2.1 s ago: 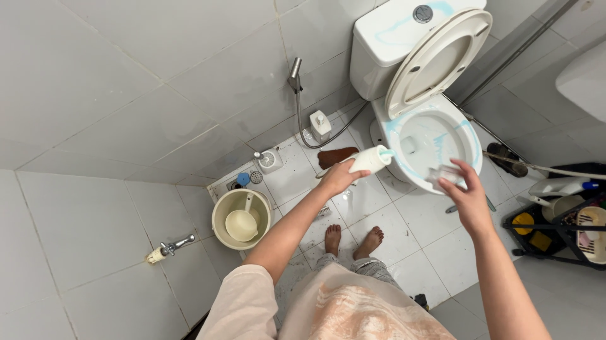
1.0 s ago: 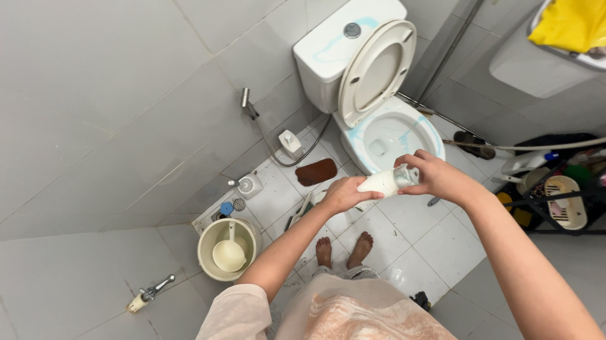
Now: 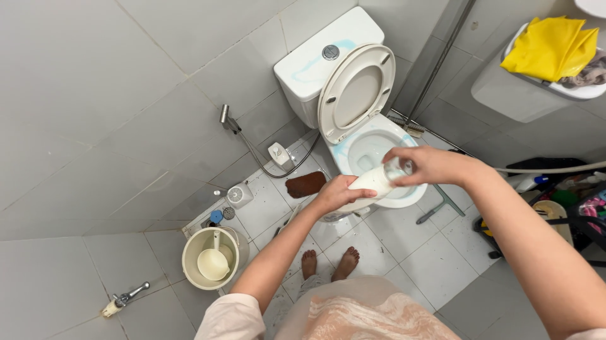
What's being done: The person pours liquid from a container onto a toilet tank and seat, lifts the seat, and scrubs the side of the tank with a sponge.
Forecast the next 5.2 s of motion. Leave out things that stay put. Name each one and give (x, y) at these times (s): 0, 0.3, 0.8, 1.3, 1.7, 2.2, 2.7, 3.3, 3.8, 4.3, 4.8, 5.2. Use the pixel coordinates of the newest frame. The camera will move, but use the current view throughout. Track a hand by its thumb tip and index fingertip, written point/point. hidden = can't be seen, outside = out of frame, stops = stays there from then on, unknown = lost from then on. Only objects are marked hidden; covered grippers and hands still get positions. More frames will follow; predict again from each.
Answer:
white cleaner bottle: (372, 183) (373, 178) (374, 157) (346, 104) (346, 18) (345, 23) (308, 85) (291, 190) (278, 204) (281, 212) (277, 221) (277, 221)
clear plastic bottle cap: (398, 169) (402, 163) (397, 131) (363, 61) outside outside (295, 45) (272, 176) (265, 201) (271, 210) (271, 220) (271, 220)
left hand: (376, 196)/(364, 198) (378, 192)/(367, 190) (386, 171)/(372, 174) (360, 118)/(345, 116) (355, 36)/(341, 30) (357, 38)/(349, 39) (322, 96)/(313, 98) (300, 198)/(297, 197) (282, 214)/(283, 211) (283, 222)/(280, 218) (293, 220)/(288, 217) (303, 229)/(295, 225)
right hand: (395, 191)/(380, 165) (392, 145)/(413, 178) (382, 139)/(388, 129) (379, 69)/(385, 69) (403, 37)/(402, 42) (388, 60)/(387, 61) (345, 109)/(338, 104) (300, 200)/(301, 200) (284, 211)/(280, 206) (290, 218)/(284, 210) (290, 219)/(286, 211) (302, 217)/(295, 206)

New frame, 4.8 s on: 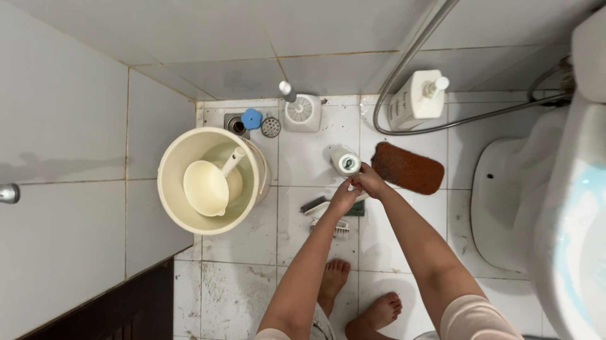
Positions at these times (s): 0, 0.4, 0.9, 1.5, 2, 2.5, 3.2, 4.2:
left hand: (361, 187)/(352, 176) (370, 212)/(360, 197) (517, 290)/(532, 271) outside outside outside outside outside
right hand: (354, 180)/(353, 164) (380, 196)/(383, 172) (535, 316)/(566, 296) outside outside outside outside unknown

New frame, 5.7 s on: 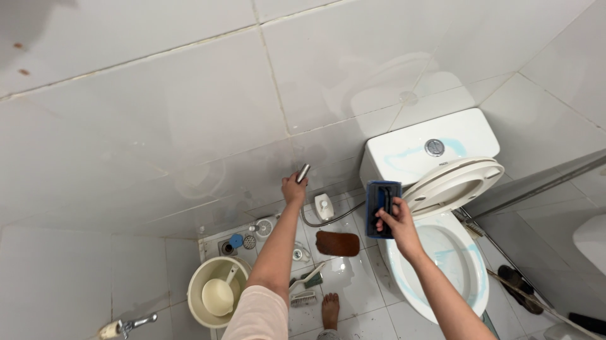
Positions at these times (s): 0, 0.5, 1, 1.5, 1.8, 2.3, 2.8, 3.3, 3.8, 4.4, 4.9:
blue scrub sponge with black handle: (383, 209) (393, 215) (451, 193) (449, 181) (461, 210) (483, 282) (490, 315) (483, 262) (446, 207) (469, 170) (449, 151)
metal bidet sprayer: (302, 175) (306, 170) (365, 174) (375, 181) (397, 188) (462, 199) (461, 207) (454, 189) (455, 170) (470, 144) (477, 120)
cream toilet lid: (451, 185) (451, 185) (451, 185) (445, 195) (458, 215) (457, 260) stops
cream toilet seat ring: (453, 190) (453, 190) (453, 190) (446, 201) (455, 222) hidden hidden hidden hidden hidden hidden
left hand: (307, 179)/(298, 171) (307, 180)/(303, 175) (359, 179)/(358, 177) (366, 191)/(363, 200) (386, 215)/(379, 197) (420, 227)/(420, 198) (417, 219)/(409, 209) (410, 205)/(406, 212) (401, 201)/(401, 207) (410, 188)/(410, 198) (415, 175)/(413, 189)
right hand: (383, 211)/(387, 200) (387, 217)/(387, 210) (424, 193)/(425, 187) (436, 200)/(432, 175) (452, 219)/(443, 208) (476, 294)/(464, 274) (477, 327)/(469, 300) (455, 256)/(466, 247) (448, 198)/(443, 199) (477, 159)/(470, 158) (459, 137)/(448, 140)

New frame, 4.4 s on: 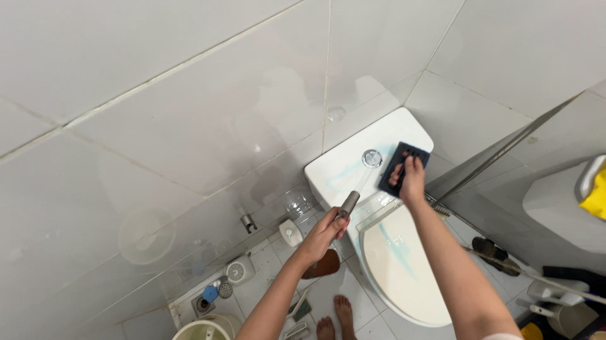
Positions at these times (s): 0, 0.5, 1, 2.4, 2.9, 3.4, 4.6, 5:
blue scrub sponge with black handle: (404, 171) (384, 154) (380, 151) (398, 140) (389, 138) (365, 149) (411, 133) (413, 142)
metal bidet sprayer: (347, 206) (352, 193) (341, 188) (328, 196) (318, 205) (328, 202) (357, 197) (348, 205)
left hand: (344, 216)/(350, 223) (346, 200)/(351, 212) (337, 195)/(344, 206) (323, 205)/(331, 214) (312, 212)/(322, 221) (325, 210)/(333, 218) (354, 203)/(358, 216) (344, 212)/(352, 222)
right hand: (409, 157)/(403, 157) (390, 137)/(382, 141) (383, 143)/(378, 139) (395, 142)/(390, 138) (387, 133)/(386, 135) (363, 145)/(357, 144) (407, 120)/(407, 120) (411, 141)/(408, 140)

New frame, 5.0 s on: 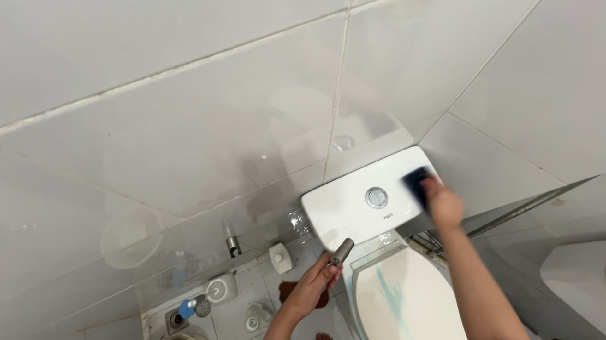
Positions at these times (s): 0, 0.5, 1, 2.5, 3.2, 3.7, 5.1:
blue scrub sponge with black handle: (420, 188) (388, 194) (369, 190) (326, 205) (358, 231) (352, 226) (329, 208)
metal bidet sprayer: (341, 252) (338, 254) (340, 250) (334, 243) (327, 242) (323, 270) (297, 273)
left hand: (335, 260)/(343, 271) (333, 263)/(342, 273) (333, 257)/(341, 269) (329, 249)/(334, 265) (327, 256)/(336, 253) (318, 288)/(325, 273) (292, 287)/(306, 283)
right hand: (418, 187)/(416, 185) (392, 195)/(394, 188) (374, 193)/(375, 189) (326, 205)/(326, 196) (357, 230)/(360, 222) (359, 219)/(366, 209) (328, 210)/(330, 204)

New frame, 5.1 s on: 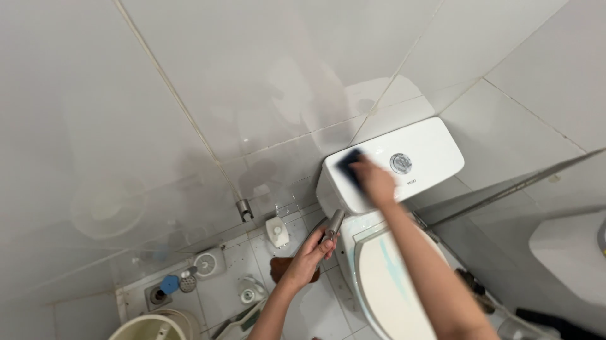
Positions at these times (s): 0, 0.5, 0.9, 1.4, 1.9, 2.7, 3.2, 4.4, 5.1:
blue scrub sponge with black handle: (357, 169) (362, 180) (372, 211) (361, 190) (364, 162) (400, 190) (422, 181) (435, 185) (386, 179)
metal bidet sprayer: (333, 226) (331, 234) (316, 224) (312, 195) (313, 193) (337, 212) (346, 212) (363, 212) (354, 213)
left hand: (331, 238)/(340, 238) (328, 245)/(337, 243) (309, 235)/(321, 232) (304, 207)/(315, 199) (304, 201)/(316, 198) (327, 223)/(338, 217) (338, 222)/(346, 217) (356, 220)/(362, 215) (348, 222)/(353, 216)
right hand: (356, 170)/(356, 166) (365, 178)/(371, 169) (352, 218)/(359, 207) (346, 196)/(340, 181) (348, 167)/(344, 151) (391, 192)/(398, 192) (436, 191)/(442, 183) (446, 190)/(453, 180) (397, 190)/(412, 181)

